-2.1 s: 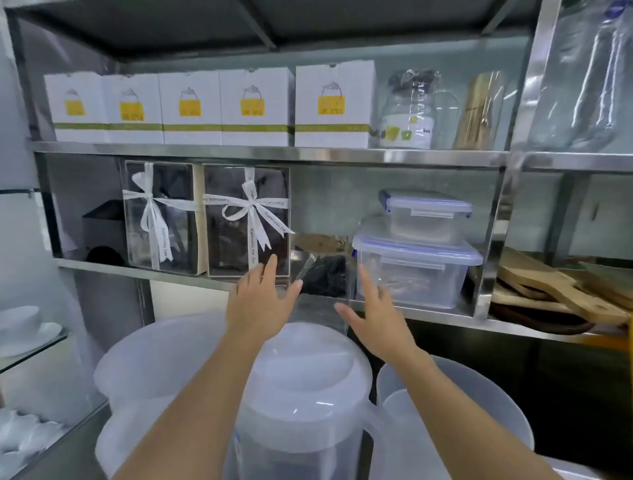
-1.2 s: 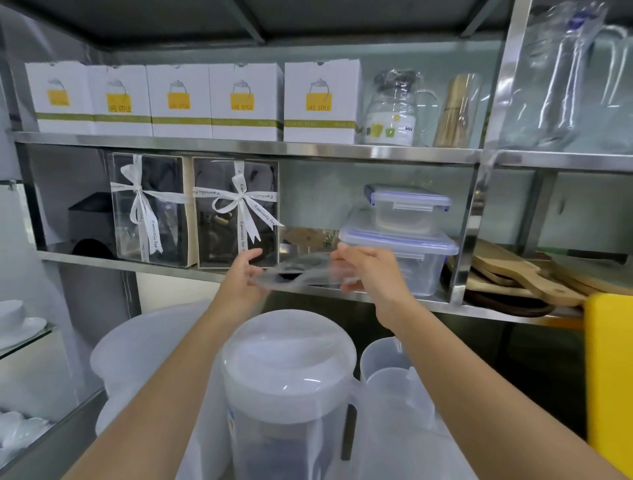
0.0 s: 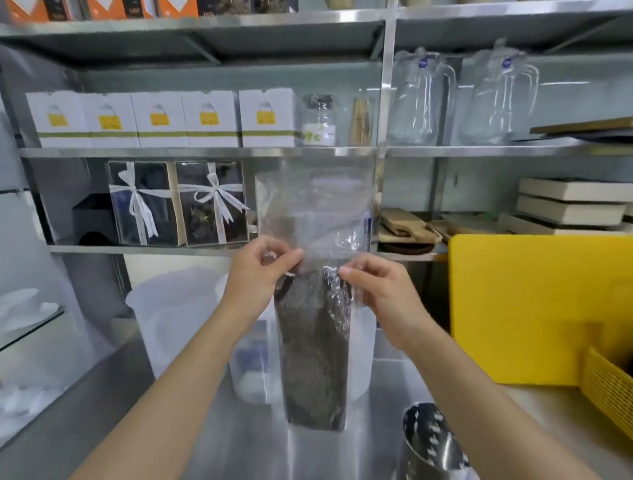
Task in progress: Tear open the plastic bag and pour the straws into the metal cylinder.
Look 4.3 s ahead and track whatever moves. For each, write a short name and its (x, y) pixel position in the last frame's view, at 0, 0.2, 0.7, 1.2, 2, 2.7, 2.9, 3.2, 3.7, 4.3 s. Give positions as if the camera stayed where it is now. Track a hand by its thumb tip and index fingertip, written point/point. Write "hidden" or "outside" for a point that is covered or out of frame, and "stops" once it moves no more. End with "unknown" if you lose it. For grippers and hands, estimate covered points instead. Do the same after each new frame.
clear plastic bag: (315, 292) (329, 331) (354, 376) (378, 408) (356, 368) (372, 338) (377, 344) (369, 369) (319, 362) (380, 333)
large bundle of black straws: (314, 346) (334, 392) (379, 461) (388, 477) (399, 456) (409, 439) (399, 442) (408, 464) (381, 436) (442, 421)
left hand: (303, 250)/(296, 251) (295, 298)/(258, 285) (371, 349)/(347, 348) (331, 337)/(330, 344) (343, 289)/(317, 277) (399, 309)/(343, 228) (380, 322)/(385, 277) (386, 300)/(384, 287) (373, 285)/(366, 280) (290, 283)/(220, 244)
right hand: (338, 272)/(339, 279) (343, 304)/(345, 319) (342, 357)/(363, 363) (387, 357)/(419, 371) (412, 307)/(426, 292) (419, 329)/(401, 325) (420, 339)/(410, 338) (451, 392)/(417, 327) (443, 352)/(434, 342) (526, 320)/(534, 326)

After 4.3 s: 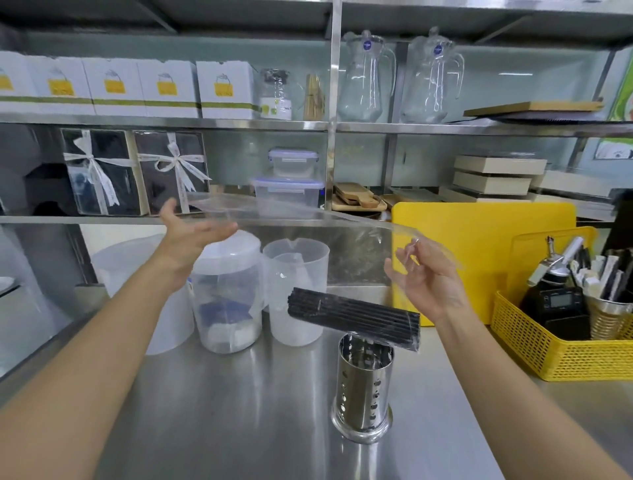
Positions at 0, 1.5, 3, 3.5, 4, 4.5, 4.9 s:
clear plastic bag: (312, 259) (371, 246) (461, 261) (463, 270) (444, 267) (472, 265) (456, 259)
large bundle of black straws: (354, 318) (371, 312) (508, 333) (485, 327) (460, 330) (458, 326) (443, 327)
left hand: (241, 225)/(181, 197) (291, 221)/(288, 216) (377, 275)/(374, 271) (357, 308)/(347, 296) (345, 247)/(333, 238) (435, 237)/(431, 243) (409, 243)/(413, 249)
right hand: (410, 242)/(417, 246) (465, 267)/(457, 275) (586, 277)/(588, 278) (554, 264)/(557, 263) (537, 257)/(542, 258) (522, 250)/(527, 252) (546, 270)/(533, 268)

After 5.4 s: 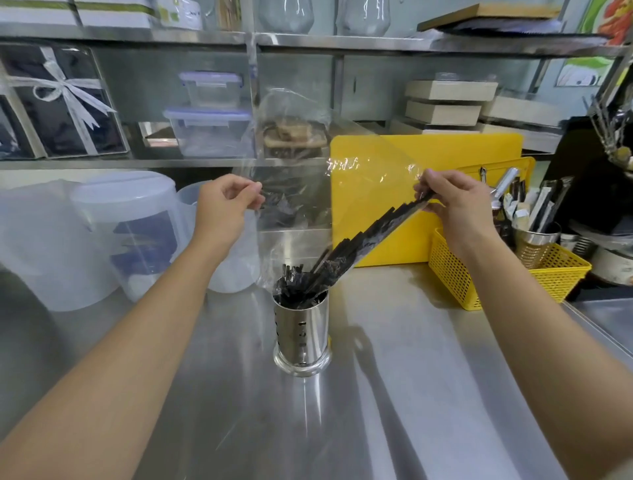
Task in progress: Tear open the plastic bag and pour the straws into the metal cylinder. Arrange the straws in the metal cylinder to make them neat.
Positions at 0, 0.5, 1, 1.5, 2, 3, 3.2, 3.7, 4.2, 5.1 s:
clear plastic bag: (316, 188) (272, 197) (260, 180) (257, 179) (254, 174) (310, 94) (370, 110) (448, 347) (453, 419) (429, 383)
large bundle of black straws: (334, 262) (306, 270) (298, 281) (303, 287) stops
left hand: (257, 185)/(261, 189) (220, 202)/(221, 205) (198, 195)/(199, 198) (192, 190)/(193, 189) (192, 184)/(193, 183) (230, 98)/(227, 99) (285, 123)/(283, 123) (393, 294)/(375, 263) (397, 364)/(391, 352) (313, 257)/(318, 253)
right hand: (424, 171)/(419, 179) (386, 153)/(378, 162) (366, 128)/(356, 141) (354, 122)/(351, 134) (355, 121)/(355, 128) (408, 94)/(420, 83) (463, 108)/(475, 100) (522, 290)/(529, 281) (514, 380)/(525, 377) (375, 271)/(371, 269)

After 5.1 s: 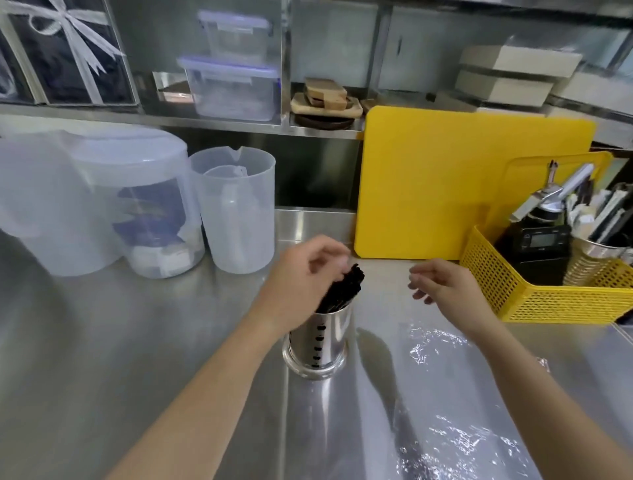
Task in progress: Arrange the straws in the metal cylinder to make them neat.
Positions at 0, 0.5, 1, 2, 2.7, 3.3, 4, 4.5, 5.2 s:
single black straw: (306, 261) (308, 260) (299, 245) (338, 240) hidden hidden hidden hidden hidden
left hand: (345, 258)/(354, 256) (313, 260)/(309, 253) (305, 221)/(303, 225) (283, 240)/(285, 248) (368, 314)/(361, 269) (322, 250)/(319, 240) (328, 261)/(329, 247) (324, 258)/(324, 249) (335, 258)/(334, 239)
right hand: (411, 276)/(407, 273) (344, 243)/(342, 241) (322, 240)/(318, 233) (331, 220)/(336, 234) (362, 256)/(360, 260) (336, 255)/(337, 247) (324, 256)/(321, 252) (326, 259)/(321, 253) (320, 242)/(317, 240)

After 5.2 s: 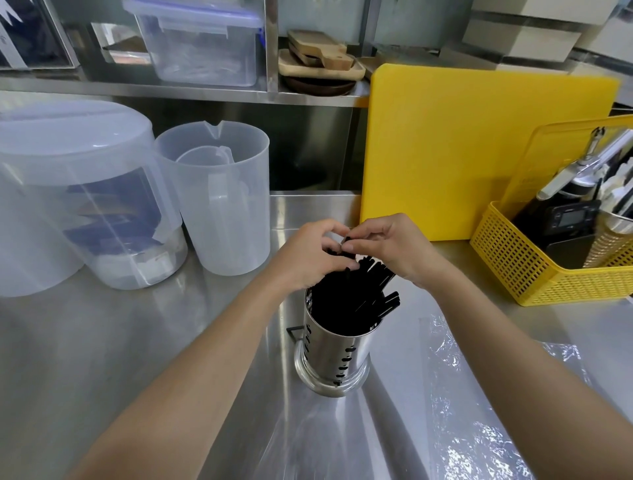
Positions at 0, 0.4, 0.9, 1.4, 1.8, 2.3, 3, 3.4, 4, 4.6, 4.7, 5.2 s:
small bunch of black straws: (344, 259) (356, 217) (336, 205) (427, 208) hidden hidden hidden hidden hidden hidden hidden hidden
handful of black straws: hidden hidden hidden hidden hidden hidden (355, 226) (355, 227) (373, 263) (385, 259) (386, 256) (372, 261)
left hand: (361, 263)/(355, 238) (368, 220)/(370, 211) (312, 177)/(309, 180) (301, 212)/(308, 225) (341, 251)/(331, 233) (349, 258)/(341, 234) (364, 231)/(366, 225) (365, 215)/(368, 210) (378, 279)/(384, 273) (397, 255)/(409, 251) (393, 256)/(409, 248) (387, 260)/(394, 255)
right hand: (341, 245)/(340, 244) (362, 173)/(364, 164) (360, 247)/(350, 187) (434, 157)/(438, 183) (340, 286)/(352, 278) (341, 245)/(337, 235) (349, 192)/(354, 198) (384, 249)/(399, 256) (389, 276)/(391, 283) (397, 232)/(395, 236) (399, 226)/(395, 231) (399, 237)/(406, 240)

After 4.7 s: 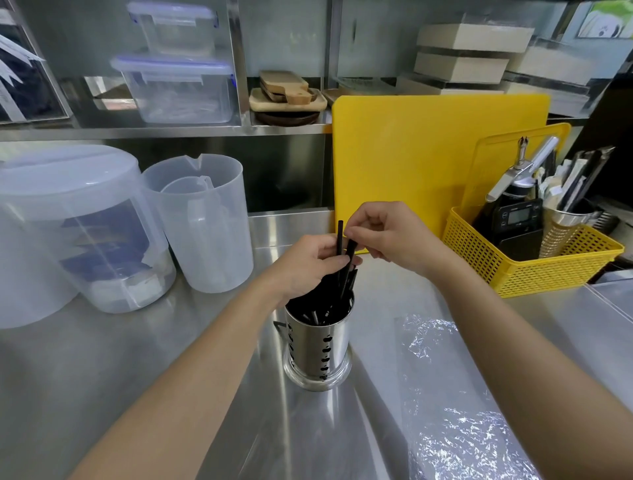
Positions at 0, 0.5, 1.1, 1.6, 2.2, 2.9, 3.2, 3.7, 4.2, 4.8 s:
handful of black straws: (341, 257) (331, 263) (330, 264) (325, 264) (316, 263) (313, 265) (326, 262) (320, 265) (322, 265) (327, 262)
left hand: (347, 257)/(361, 249) (344, 261)/(349, 256) (338, 257)/(348, 253) (339, 261)/(348, 256) (330, 259)/(333, 258) (327, 259)/(330, 258) (339, 248)/(345, 241) (334, 259)/(337, 257) (336, 259)/(339, 256) (341, 251)/(346, 248)
right hand: (349, 231)/(346, 235) (350, 240)/(357, 242) (345, 248)/(349, 254) (336, 250)/(339, 242) (342, 283)/(351, 272) (336, 266)/(345, 265) (331, 246)/(334, 246) (340, 307)/(340, 290) (341, 278)/(340, 277) (324, 240)/(339, 242)

